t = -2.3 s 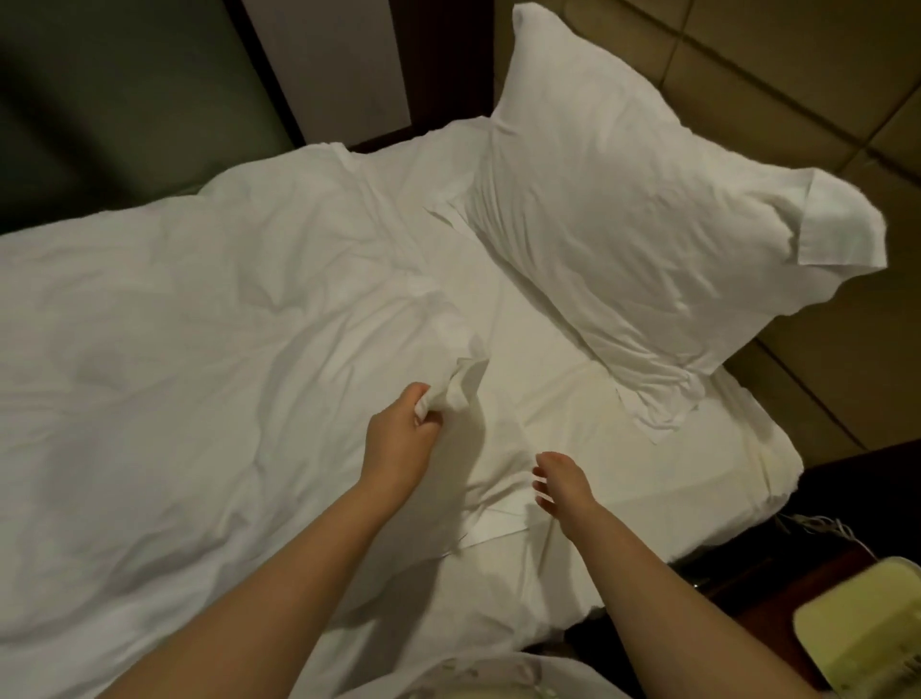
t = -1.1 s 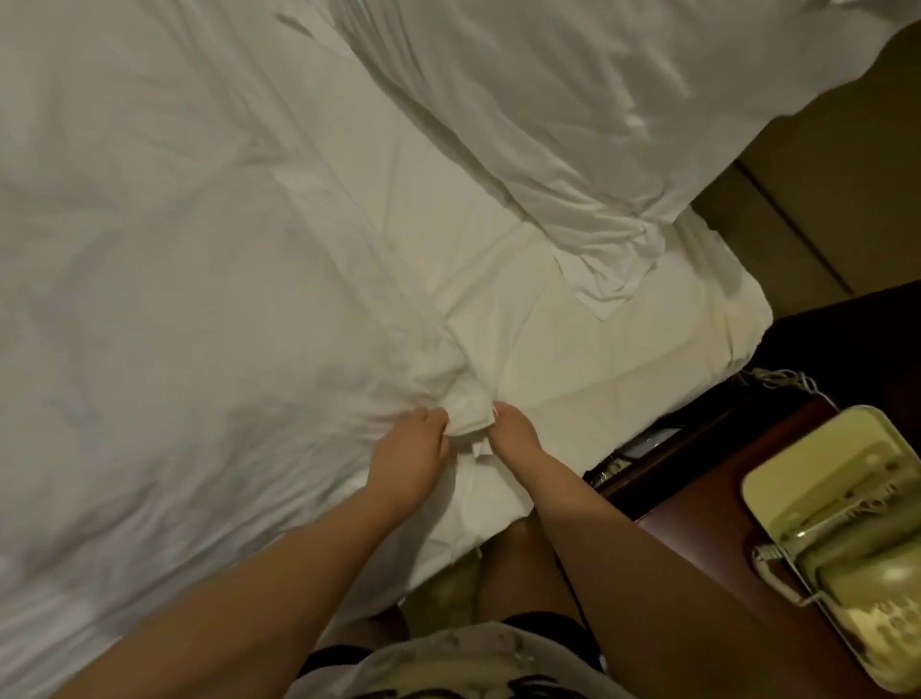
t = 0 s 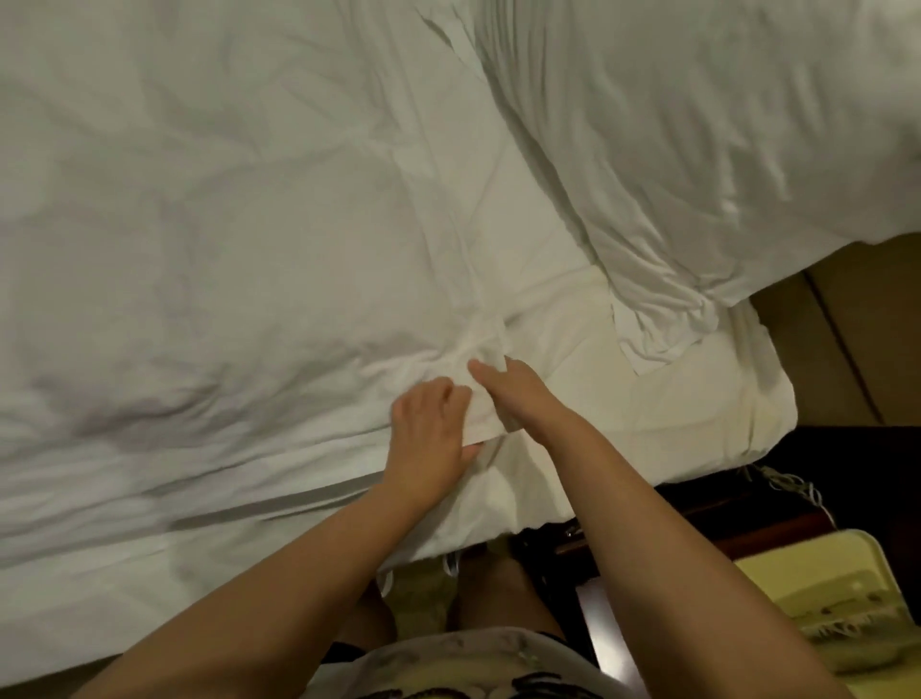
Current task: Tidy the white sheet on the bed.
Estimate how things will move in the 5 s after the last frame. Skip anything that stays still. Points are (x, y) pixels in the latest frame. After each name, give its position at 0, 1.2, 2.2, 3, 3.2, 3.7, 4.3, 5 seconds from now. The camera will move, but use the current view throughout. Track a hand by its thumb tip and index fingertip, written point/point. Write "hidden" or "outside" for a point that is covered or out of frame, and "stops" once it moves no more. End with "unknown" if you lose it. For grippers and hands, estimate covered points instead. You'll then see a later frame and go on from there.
white quilt: (180, 216) (153, 198) (241, 199) outside (7, 239) outside (13, 229) (7, 280)
left hand: (484, 440)/(462, 406) (368, 424)/(393, 370) (441, 392)/(457, 367) (299, 343)/(337, 288) (325, 324)/(346, 281) (114, 176)/(129, 126) (356, 344)/(362, 288) (199, 495)/(194, 438)
right hand: (469, 356)/(468, 363) (468, 381)/(475, 385) (465, 399)/(463, 411) (404, 322)/(419, 338) (507, 398)/(511, 424) (288, 178)/(292, 205) (485, 313)/(475, 335) (367, 460)/(378, 471)

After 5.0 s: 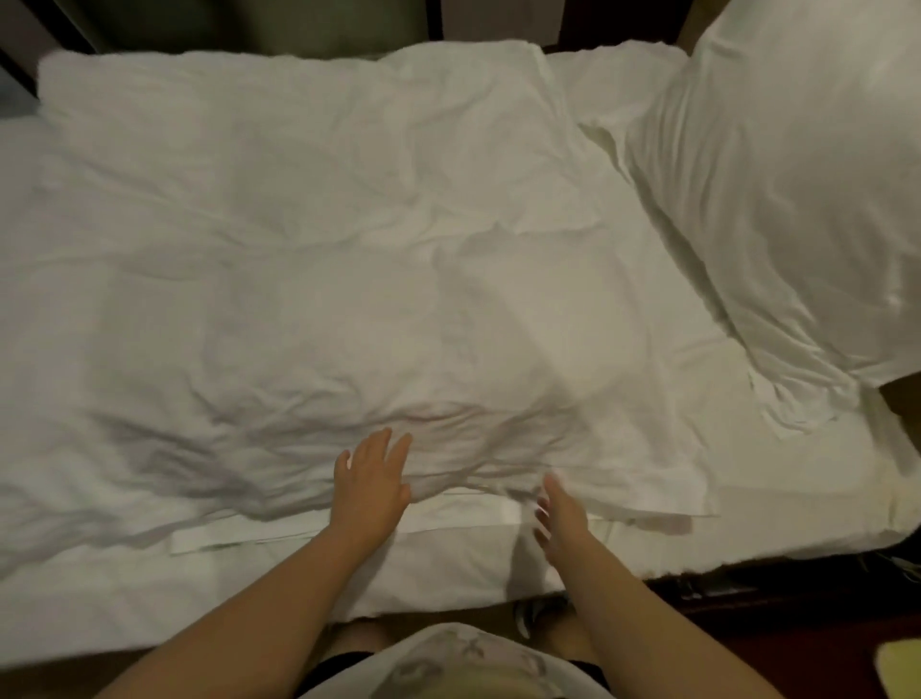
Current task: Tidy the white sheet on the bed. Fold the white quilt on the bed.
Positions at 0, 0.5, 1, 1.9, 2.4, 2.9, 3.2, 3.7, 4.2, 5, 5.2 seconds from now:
white quilt: (317, 281) (249, 291) (279, 316) (321, 313) (311, 287) (320, 302) (320, 302) (320, 302) (320, 302) (320, 302) (314, 286)
left hand: (404, 480)/(404, 430) (226, 541)/(267, 478) (240, 481)/(243, 470) (246, 558)/(268, 525) (241, 523)/(263, 507) (198, 399)/(206, 359) (234, 272)/(217, 232) (232, 335)/(229, 318) (151, 452)/(149, 450) outside outside
right hand: (544, 475)/(540, 491) (434, 462)/(430, 471) (423, 445)/(419, 447) (430, 464)/(434, 471) (376, 482)/(431, 477) (329, 342)/(356, 297) (299, 246)/(318, 215) (333, 314)/(354, 289) (265, 391)/(287, 360) outside outside/(6, 455)

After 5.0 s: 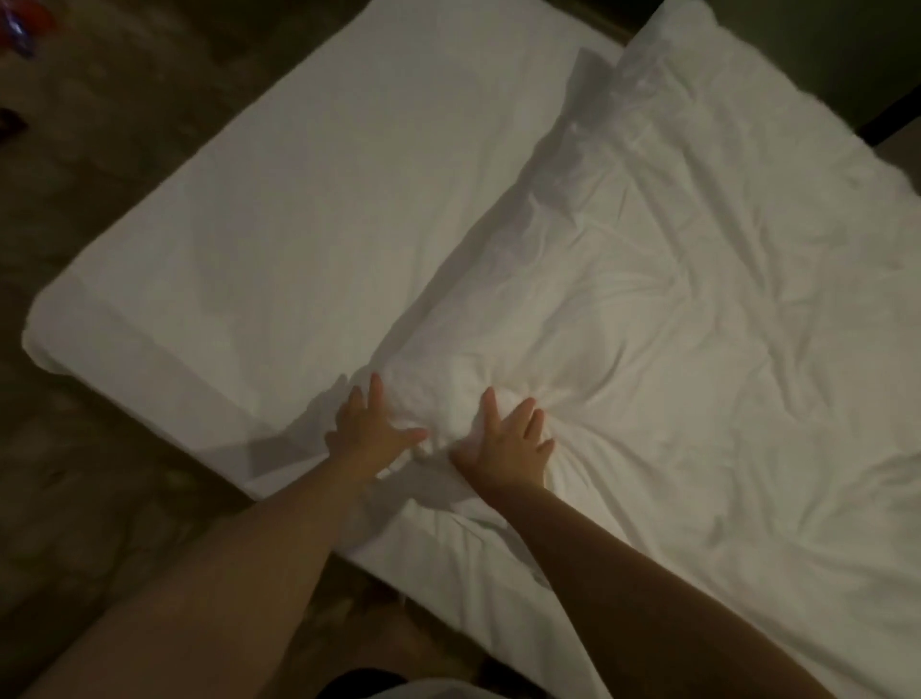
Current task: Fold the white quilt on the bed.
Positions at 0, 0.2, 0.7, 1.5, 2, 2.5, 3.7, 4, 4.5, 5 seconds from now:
white quilt: (705, 360) (723, 378) (722, 377) (843, 450) (896, 442) (881, 428) outside outside stops
left hand: (431, 427)/(372, 371) (441, 425)/(391, 398) (417, 423)/(394, 422) (829, 463)/(789, 405) outside/(911, 353) outside outside outside outside outside
right hand: (452, 441)/(492, 386) (452, 455)/(487, 392) (437, 473)/(486, 397) (722, 366)/(824, 306) outside outside outside outside outside outside

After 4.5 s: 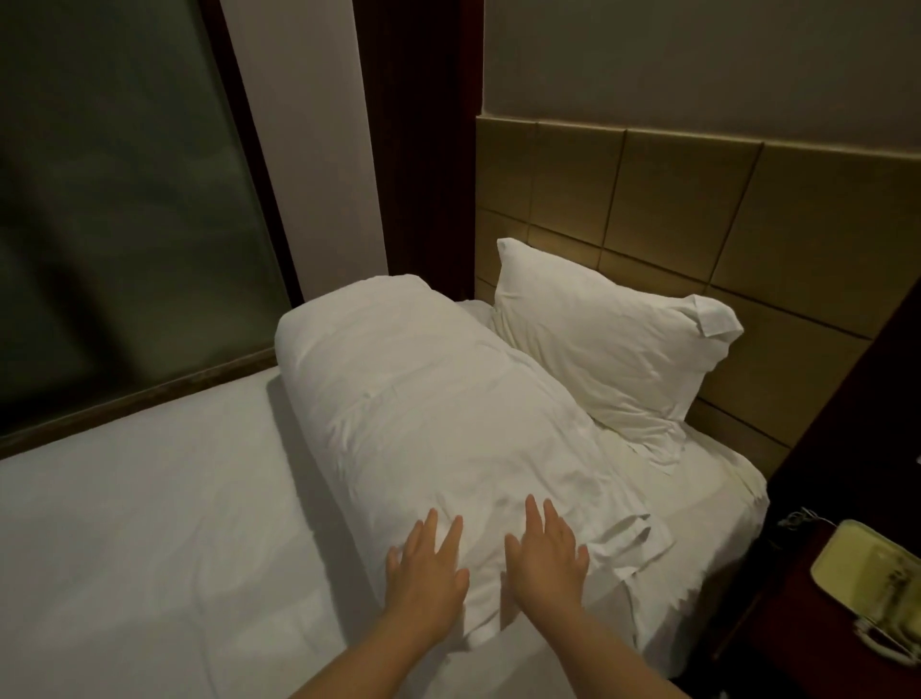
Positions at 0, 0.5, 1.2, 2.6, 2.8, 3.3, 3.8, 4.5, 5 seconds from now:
white quilt: (446, 432) (446, 432) (446, 432) (410, 426) (413, 426) (407, 439) (422, 426) (440, 412) (457, 395)
left hand: (466, 555)/(458, 507) (494, 555)/(484, 504) (615, 473)/(623, 447) (512, 420)/(501, 430) (531, 400)/(520, 391) (496, 415)/(479, 374) (520, 350)/(508, 332) (571, 383)/(564, 394) (586, 325)/(565, 345)
right hand: (512, 524)/(535, 489) (547, 536)/(569, 503) (634, 500)/(661, 493) (525, 425)/(511, 425) (548, 417)/(544, 408) (529, 418)/(539, 405) (525, 428)/(540, 423) (574, 387)/(571, 392) (601, 391)/(593, 387)

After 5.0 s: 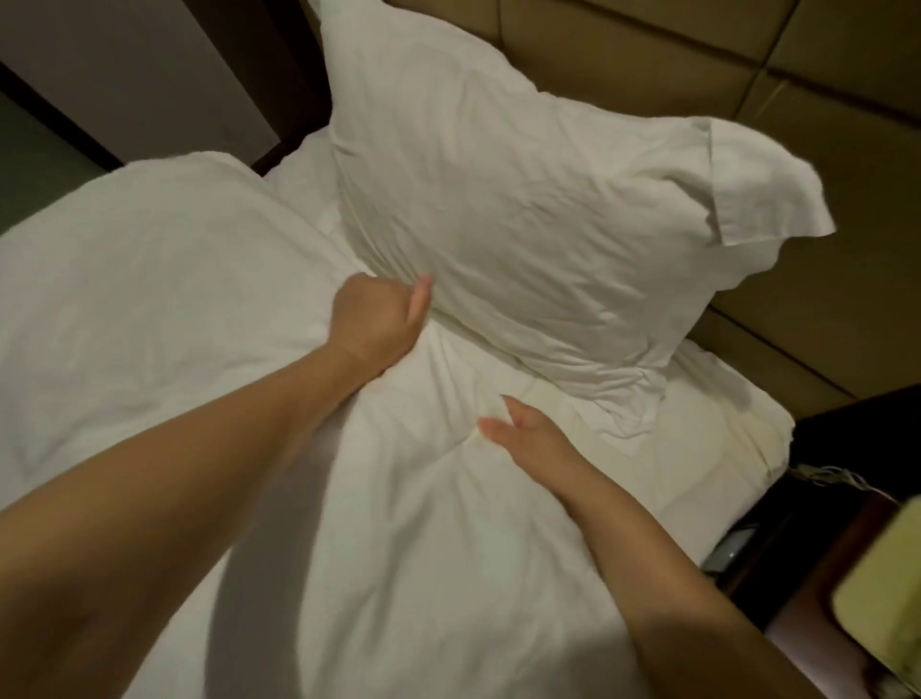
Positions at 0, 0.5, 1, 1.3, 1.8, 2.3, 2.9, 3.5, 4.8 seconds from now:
white quilt: (273, 396) (305, 445) (305, 445) (305, 445) (305, 445) (305, 445) (303, 453) (336, 490) (348, 449)
left hand: (430, 277)/(398, 325) (363, 488)/(357, 449) outside outside outside outside outside/(472, 680) outside outside
right hand: (480, 419)/(464, 412) (433, 537)/(434, 470) outside/(423, 647) outside outside outside (606, 669)/(597, 675) (806, 657)/(779, 675) (682, 550)/(667, 566)

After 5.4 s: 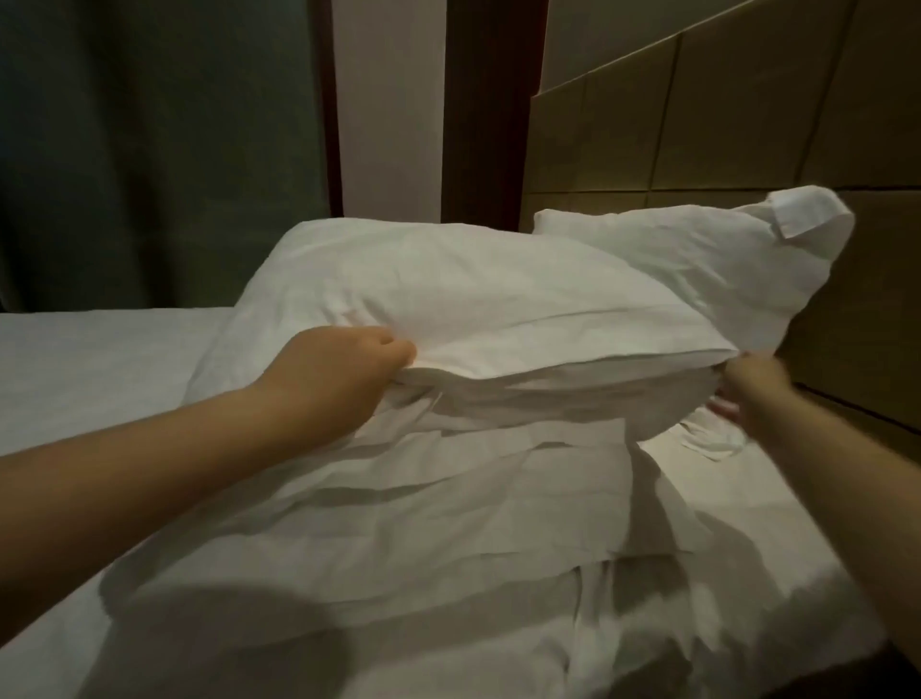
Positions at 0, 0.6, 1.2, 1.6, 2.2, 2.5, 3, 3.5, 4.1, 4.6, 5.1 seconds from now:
white quilt: (446, 375) (436, 375) (454, 372) (483, 374) (488, 372) (482, 371) (478, 374) (462, 374) (447, 368) (460, 370) (471, 370)
left hand: (403, 365)/(406, 370) (402, 354)/(381, 370) (380, 340)/(369, 355) (339, 356)/(355, 352) (291, 402)/(304, 416) (278, 436)/(288, 394) (224, 443)/(191, 441) (103, 477)/(83, 508) (87, 455)/(66, 514) (125, 444)/(89, 496) (184, 535)/(146, 601)
right hand: (717, 355)/(706, 352) (610, 444)/(609, 452) (550, 413)/(544, 434) (461, 451)/(468, 469) (369, 443)/(354, 470) (368, 502)/(347, 519) (309, 556)/(312, 546) (287, 575)/(267, 584) (132, 515)/(143, 587) (168, 549)/(184, 601) (185, 626)/(223, 549)

